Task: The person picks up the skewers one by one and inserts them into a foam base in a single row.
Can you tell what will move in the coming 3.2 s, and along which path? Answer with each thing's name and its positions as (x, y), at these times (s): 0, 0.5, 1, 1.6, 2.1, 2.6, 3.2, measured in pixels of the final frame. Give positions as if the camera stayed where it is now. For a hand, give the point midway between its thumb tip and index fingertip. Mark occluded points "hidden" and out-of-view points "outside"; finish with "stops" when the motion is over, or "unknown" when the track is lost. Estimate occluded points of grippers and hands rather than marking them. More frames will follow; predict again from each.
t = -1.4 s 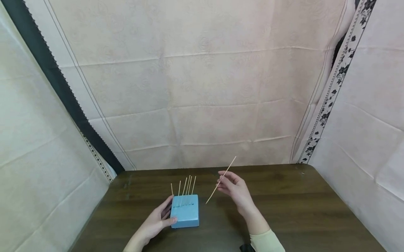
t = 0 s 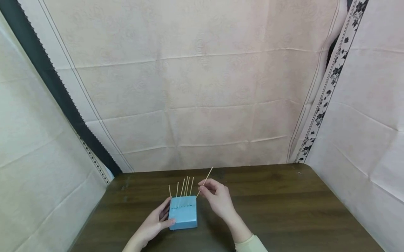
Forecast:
wooden skewer: (203, 185) (201, 186) (199, 188) (199, 188) (199, 189) (196, 190) hidden

